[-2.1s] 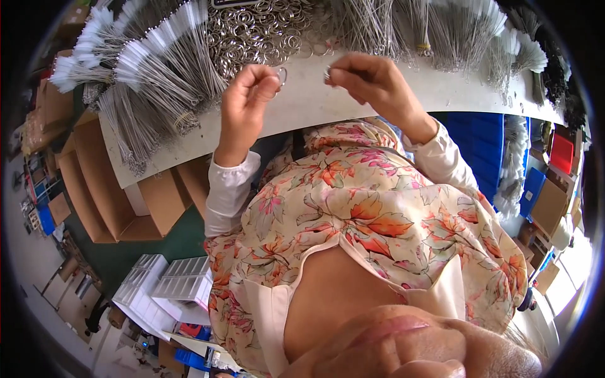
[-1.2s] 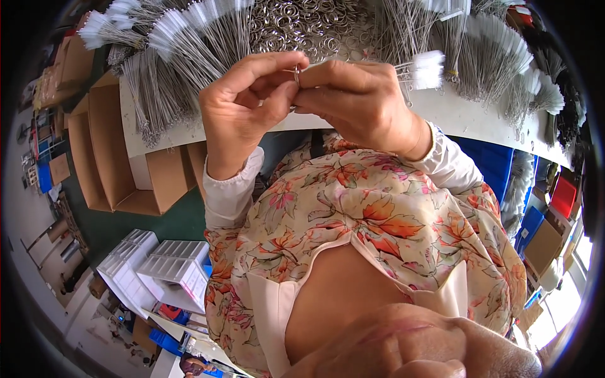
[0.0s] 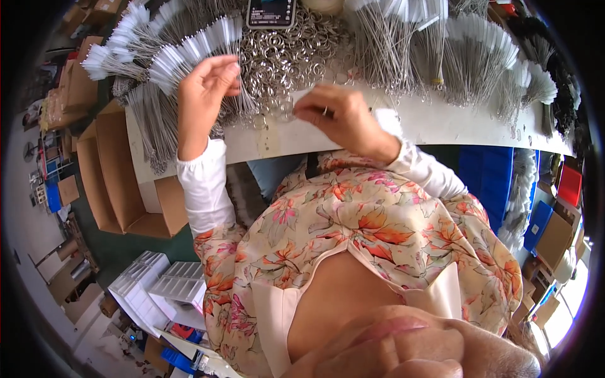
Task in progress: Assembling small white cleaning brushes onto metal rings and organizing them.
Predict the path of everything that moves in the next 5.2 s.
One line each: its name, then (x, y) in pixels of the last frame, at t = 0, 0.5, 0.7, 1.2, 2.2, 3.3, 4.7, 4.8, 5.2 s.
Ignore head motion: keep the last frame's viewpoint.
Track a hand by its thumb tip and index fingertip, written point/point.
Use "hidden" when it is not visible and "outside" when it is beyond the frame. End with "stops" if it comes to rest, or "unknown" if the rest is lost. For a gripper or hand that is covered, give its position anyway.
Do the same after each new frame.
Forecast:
metal ring: (284, 110) (283, 105) (285, 107) (287, 97) (298, 124) stops
bunch of thin white brushes: hidden hidden hidden hidden hidden (426, 3) (512, 49) (516, 54) (527, 69)
few small white brushes: hidden hidden hidden hidden hidden (148, 112) (126, 104) (119, 111) (126, 127)
left hand: (238, 69)/(236, 62) (273, 106)/(281, 87) (277, 108)/(282, 89) (279, 101)/(281, 78) (209, 68)/(203, 74) (155, 113)/(151, 116) (135, 115)/(138, 107) (131, 119)/(134, 108) (133, 135)/(142, 125)
right hand: (303, 115)/(301, 111) (302, 113)/(296, 106) (305, 112)/(298, 104) (303, 95)/(297, 85) (389, 67)/(391, 64) (420, 12)/(418, 10) (508, 37)/(507, 40) (535, 45)/(531, 48) (528, 77)/(527, 77)

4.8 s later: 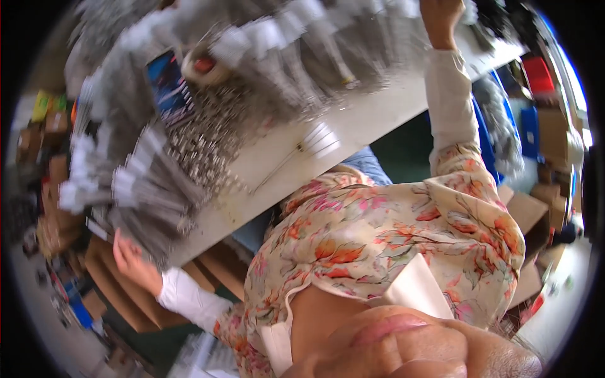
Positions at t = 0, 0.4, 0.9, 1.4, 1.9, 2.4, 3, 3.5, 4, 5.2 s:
metal ring: (248, 190) (248, 190) (248, 190) hidden hidden hidden (247, 188) (240, 188) (232, 181) (222, 173)
bunch of white wire brushes: (296, 154) (296, 154) (296, 154) (296, 154) (296, 154) (296, 154) (296, 154) (295, 156) (295, 162) (272, 174)
bunch of thin white brushes: outside (433, 5) (450, 10) (216, 119) (263, 187) (291, 161) (415, 113) (307, 158) (296, 169) (267, 180)
few small white brushes: (108, 237) (119, 247) (128, 245) (191, 160) (263, 192) hidden hidden hidden hidden hidden
left hand: (120, 240)/(118, 230) (128, 251)/(132, 240) (138, 248)/(145, 236) (224, 169)/(212, 155) (263, 161)/(253, 152) (281, 208)/(242, 153) (248, 190)/(238, 190) (242, 189)/(238, 184) (229, 184)/(227, 171) (221, 176)/(211, 157)
right hand: outside (441, 10)/(441, 11) (449, 14)/(451, 13) (233, 134)/(214, 136) (237, 108)/(221, 124) (263, 182)/(258, 180) (363, 125)/(363, 124) (274, 191)/(272, 186) (263, 183)/(261, 185) (232, 164)/(235, 169)

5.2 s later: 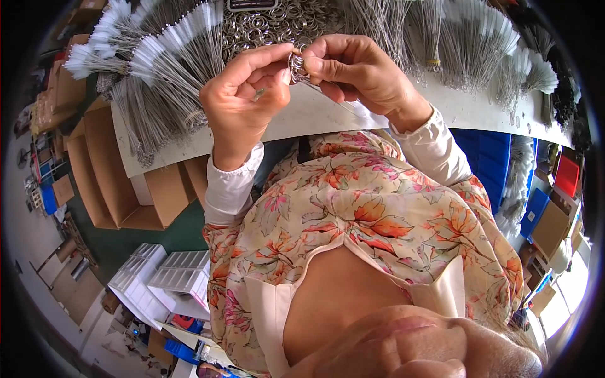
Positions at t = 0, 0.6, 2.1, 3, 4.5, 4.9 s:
metal ring: (291, 68) (286, 67) (290, 61) (302, 49) hidden hidden
bunch of white wire brushes: (338, 99) (339, 111) (332, 107) (283, 93) hidden hidden
bunch of thin white brushes: (338, 99) (340, 102) (330, 98) (297, 71) hidden hidden
left hand: (285, 72)/(284, 46) (280, 71)/(282, 46) (285, 57)/(292, 58) (269, 40)/(296, 35) (251, 150)/(248, 143) (167, 181)/(171, 178)
right hand: (310, 63)/(305, 72) (302, 66)/(299, 70) (310, 65)/(304, 61) (306, 75)/(307, 54) (293, 100)/(288, 106) (278, 69)/(275, 81)

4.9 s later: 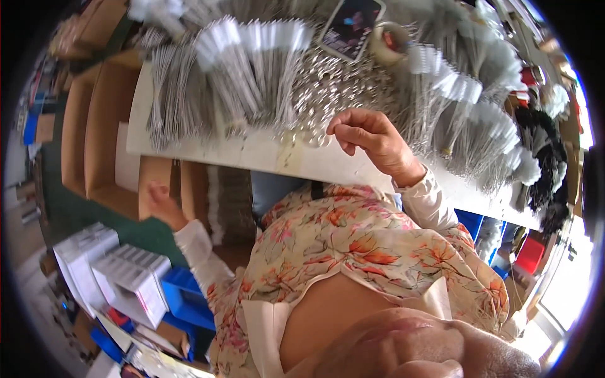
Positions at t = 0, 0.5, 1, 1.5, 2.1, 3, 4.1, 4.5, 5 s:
bunch of white wire brushes: hidden hidden hidden outside outside outside (288, 130) (402, 144) (366, 206)
left hand: (153, 184)/(157, 181) (210, 3)/(199, 9) (207, 5)/(204, 9) outside outside (160, 1)/(178, 5) (332, 100)/(332, 87) (361, 150)/(374, 121) (363, 204)/(364, 185)
right hand: (342, 128)/(331, 135) (462, 48)/(452, 41) outside/(394, 1) outside (429, 15)/(432, 19) (503, 69)/(508, 76) (392, 108)/(375, 85) (414, 115)/(394, 115) (367, 193)/(358, 197)

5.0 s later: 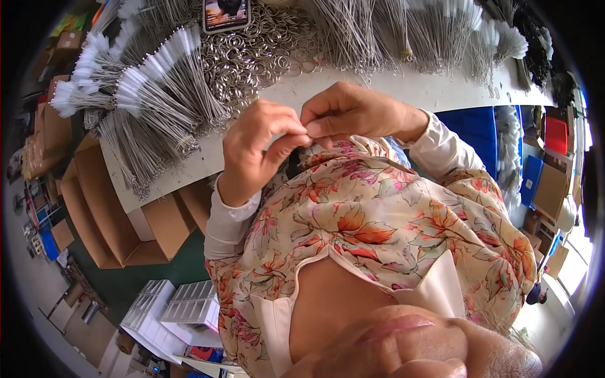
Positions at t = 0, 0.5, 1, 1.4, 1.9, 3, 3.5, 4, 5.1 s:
bunch of white wire brushes: (317, 144) (421, 98) (360, 100) (330, 96) (326, 110) (323, 101) (314, 95) stops
metal ring: hidden hidden (274, 52) (278, 75) (276, 92) (259, 89) (261, 80) (247, 85) (260, 91)
left hand: (311, 143)/(300, 124) (301, 51)/(307, 47) (284, 47)/(281, 50) (273, 69)/(273, 59) (267, 82)/(266, 66) (256, 90)/(248, 63) (255, 82)/(249, 57) (245, 88)/(238, 61) (256, 93)/(251, 67)
right hand: (309, 130)/(307, 139) (377, 105)/(374, 105) (323, 73)/(320, 79) (288, 77)/(285, 82) (285, 92)/(282, 93) (290, 78)/(284, 78) (270, 72)/(267, 80) (278, 72)/(273, 82) (268, 81)/(269, 92)

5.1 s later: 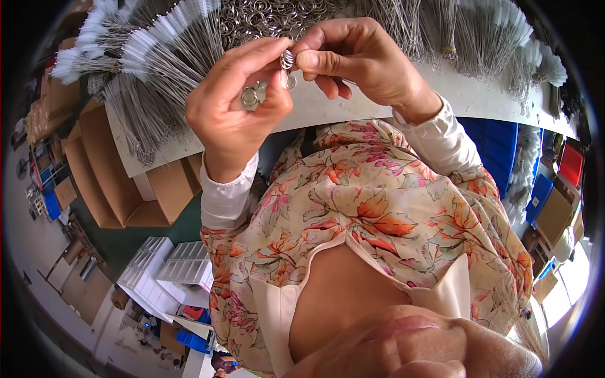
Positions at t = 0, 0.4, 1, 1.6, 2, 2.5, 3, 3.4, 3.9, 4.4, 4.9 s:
bunch of white wire brushes: (345, 83) (345, 86) (343, 83) (342, 83) (344, 82) (355, 78) (355, 94) stops
metal ring: (285, 64) (284, 59) (280, 61) (286, 66) (288, 68) (283, 57) (292, 101) stops
few small white brushes: hidden hidden hidden hidden hidden hidden hidden (181, 47) (90, 104) (113, 118) (86, 124)
left hand: (283, 69)/(280, 40) (284, 68)/(273, 40) (277, 67)/(275, 40) (278, 71)/(281, 42) (282, 70)/(285, 41) (278, 64)/(280, 38) (195, 42)/(190, 51) (187, 39)/(185, 47) (105, 107)/(108, 109) (126, 119)/(127, 125) (98, 130)/(99, 123)
right hand: (299, 59)/(299, 70) (305, 50)/(295, 66) (302, 55)/(295, 61) (303, 68)/(302, 71) (303, 61)/(299, 62) (308, 72)/(303, 68) (327, 91)/(326, 85) outside outside (509, 37)/(504, 34) (555, 64)/(550, 57)

